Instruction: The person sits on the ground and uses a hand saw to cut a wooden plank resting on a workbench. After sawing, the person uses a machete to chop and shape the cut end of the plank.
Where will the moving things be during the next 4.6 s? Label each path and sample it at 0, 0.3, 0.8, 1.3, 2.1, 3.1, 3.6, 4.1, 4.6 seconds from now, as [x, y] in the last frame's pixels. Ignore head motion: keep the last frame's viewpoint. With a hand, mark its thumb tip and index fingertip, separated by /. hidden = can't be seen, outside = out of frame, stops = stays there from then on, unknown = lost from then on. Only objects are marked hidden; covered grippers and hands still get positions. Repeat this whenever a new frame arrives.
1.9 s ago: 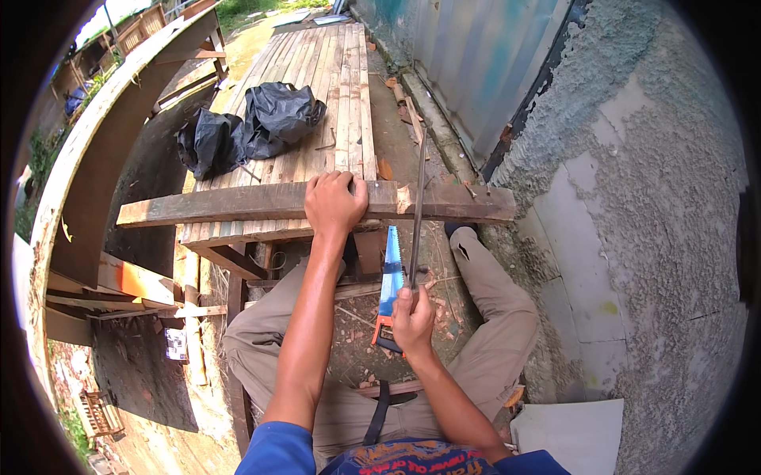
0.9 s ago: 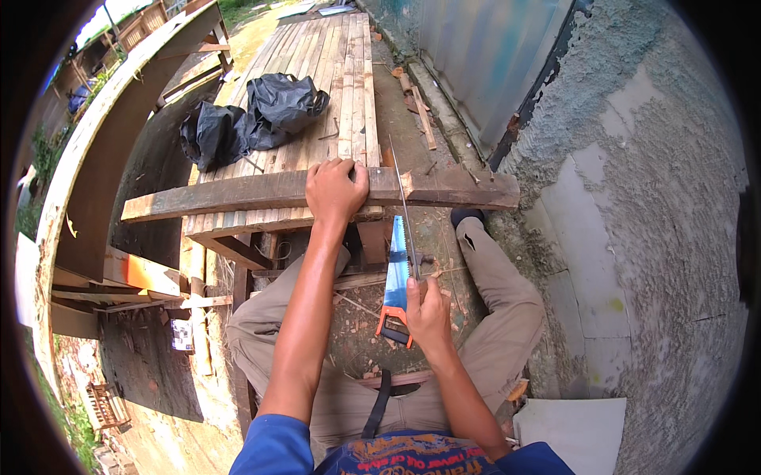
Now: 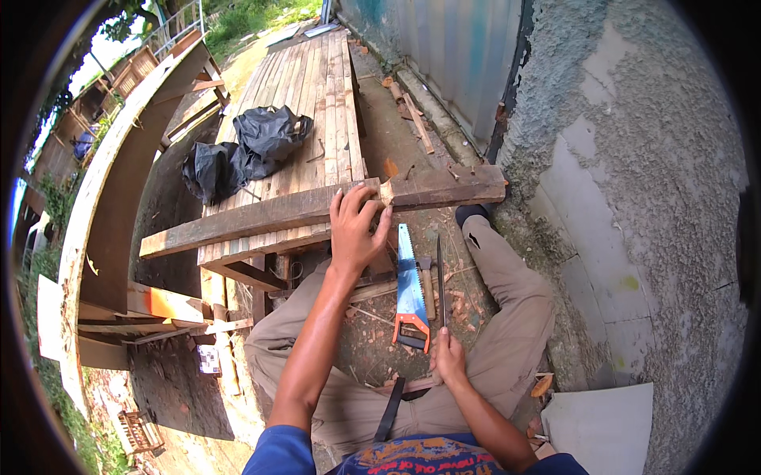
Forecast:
hand saw with orange handle: [409, 291] [409, 291] [409, 291] [409, 289] [405, 279] [422, 236] [416, 243] [401, 174] [420, 238]
machete with wooden handle: [441, 297] [459, 303] [448, 272] [426, 258] stops
left hand: [385, 213]/[380, 203] [371, 208]/[362, 191] [366, 214]/[336, 180] [370, 195]/[333, 170] [372, 191]/[336, 168] [365, 159]/[350, 167] stops
right hand: [445, 327]/[434, 344] [447, 323]/[437, 340] [444, 309]/[462, 299] [401, 345]/[407, 329] [398, 324]/[409, 304] [438, 313]/[435, 320] [434, 318]/[439, 321] [429, 219]/[431, 230] [447, 316]/[452, 321]

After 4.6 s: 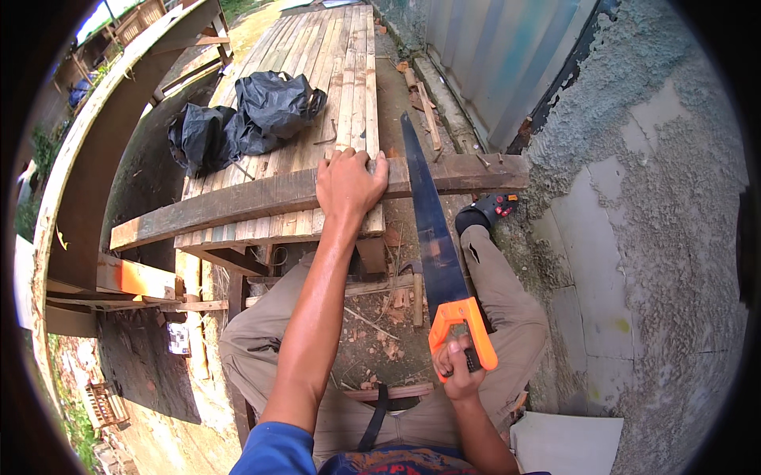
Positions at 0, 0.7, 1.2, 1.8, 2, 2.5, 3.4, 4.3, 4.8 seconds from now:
hand saw with orange handle: [441, 261] [435, 254] [429, 301] [425, 305] [426, 229] [423, 318] [424, 223] [423, 301] [422, 204]
right hand: [451, 342]/[454, 347] [440, 336]/[443, 344] [429, 389]/[432, 395] [426, 390]/[427, 396] [424, 305]/[424, 320] [423, 392]/[424, 392] [420, 294]/[420, 314] [418, 367]/[422, 373] [418, 271]/[423, 291]

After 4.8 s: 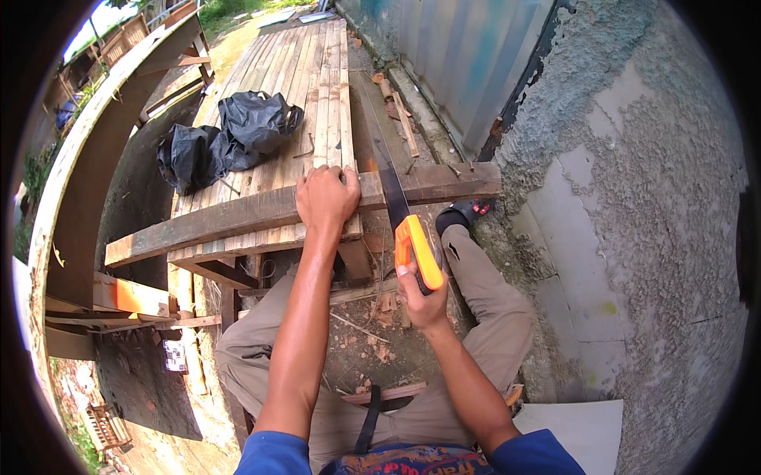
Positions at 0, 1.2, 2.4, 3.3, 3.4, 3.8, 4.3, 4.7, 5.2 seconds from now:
long dark wooden plank: [303, 203] [302, 207] [300, 204] [299, 193] [295, 194] [298, 199] [300, 196] [305, 186] [316, 187]
hand saw with orange handle: [397, 208] [397, 186] [406, 256] [395, 179] [407, 238] [402, 161] [411, 249] [395, 226] [392, 169]
left hand: [347, 170]/[338, 178] [348, 176]/[342, 182] [344, 173]/[337, 179] [347, 158]/[340, 167] [346, 159]/[339, 170] [355, 164]/[347, 170] [343, 165]/[336, 170] [338, 155]/[328, 163] [348, 159]/[338, 165]
right hand: [398, 271]/[404, 290] [393, 237]/[395, 259] [407, 326]/[414, 341] [401, 230]/[404, 254] [413, 310]/[417, 330] [410, 194]/[418, 211] [419, 322]/[426, 344] [398, 303]/[400, 311] [392, 227]/[395, 248]

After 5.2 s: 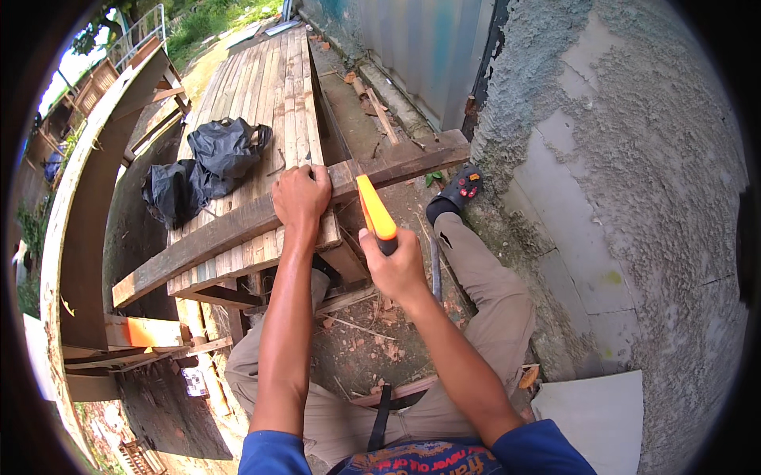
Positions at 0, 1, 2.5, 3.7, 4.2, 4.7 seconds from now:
hand saw with orange handle: [354, 172] [395, 235] [378, 215] [420, 339] [420, 330] [421, 332]
left hand: [317, 168]/[310, 176] [331, 173]/[325, 182] [326, 173]/[320, 182] [318, 155]/[309, 160] [348, 192]/[314, 163] [348, 206]/[317, 175]
right hand: [363, 230]/[371, 250] [412, 306]/[416, 325] [380, 278]/[386, 293] [430, 387]/[434, 389] [421, 371]/[426, 372] [423, 370]/[427, 372]

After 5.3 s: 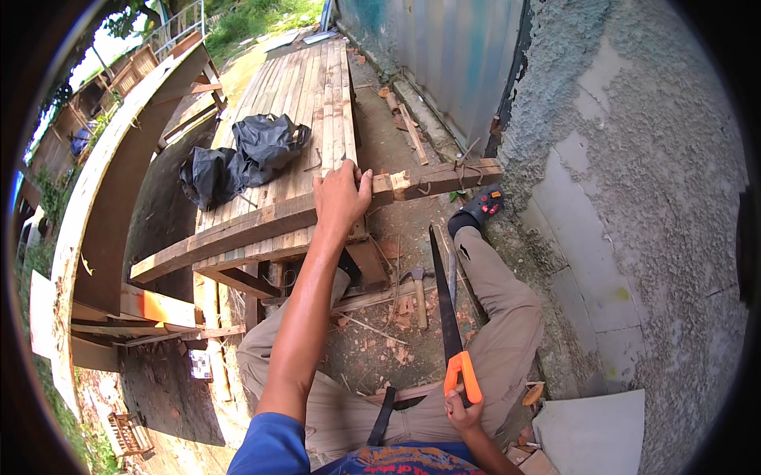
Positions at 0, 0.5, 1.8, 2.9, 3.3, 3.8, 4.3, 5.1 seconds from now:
hand saw with orange handle: [451, 330] [427, 279] [409, 274] [416, 279] [402, 228] [401, 199] [395, 172] [394, 226]
left hand: [370, 172]/[353, 177] [362, 169]/[352, 184] [364, 172]/[355, 181] [363, 154]/[349, 167] [362, 154]/[349, 166] [367, 156]/[355, 169] [366, 159]/[355, 174] [358, 156]/[344, 172]
right hand: [450, 391]/[452, 396] [429, 362]/[431, 370] [417, 333]/[414, 336] [424, 346]/[425, 326] [406, 285]/[407, 295] [403, 249]/[407, 264] [399, 208]/[403, 227] [395, 283]/[402, 296]

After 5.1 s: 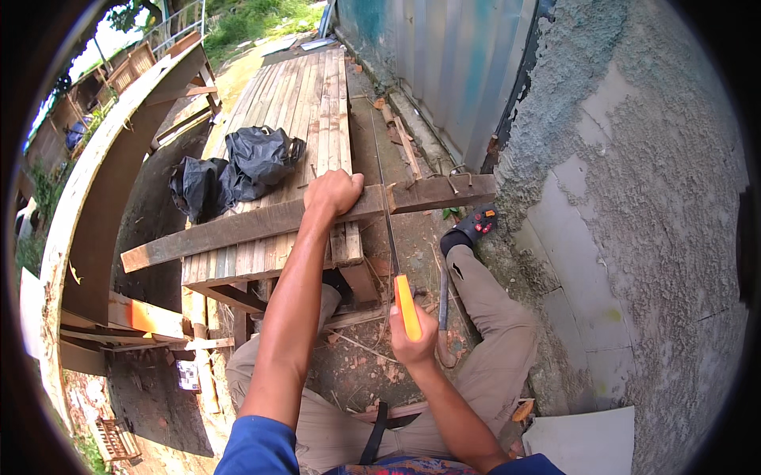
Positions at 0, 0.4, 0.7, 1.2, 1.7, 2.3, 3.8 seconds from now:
hand saw with orange handle: [394, 249] [401, 220] [404, 296] [398, 265] [396, 230] [399, 231] [415, 313]
right hand: [392, 308]/[399, 320] [403, 257]/[405, 274] [406, 363]/[407, 365] [397, 321]/[402, 329] [395, 280]/[399, 297] [396, 282]/[402, 298] [421, 382]/[422, 369]

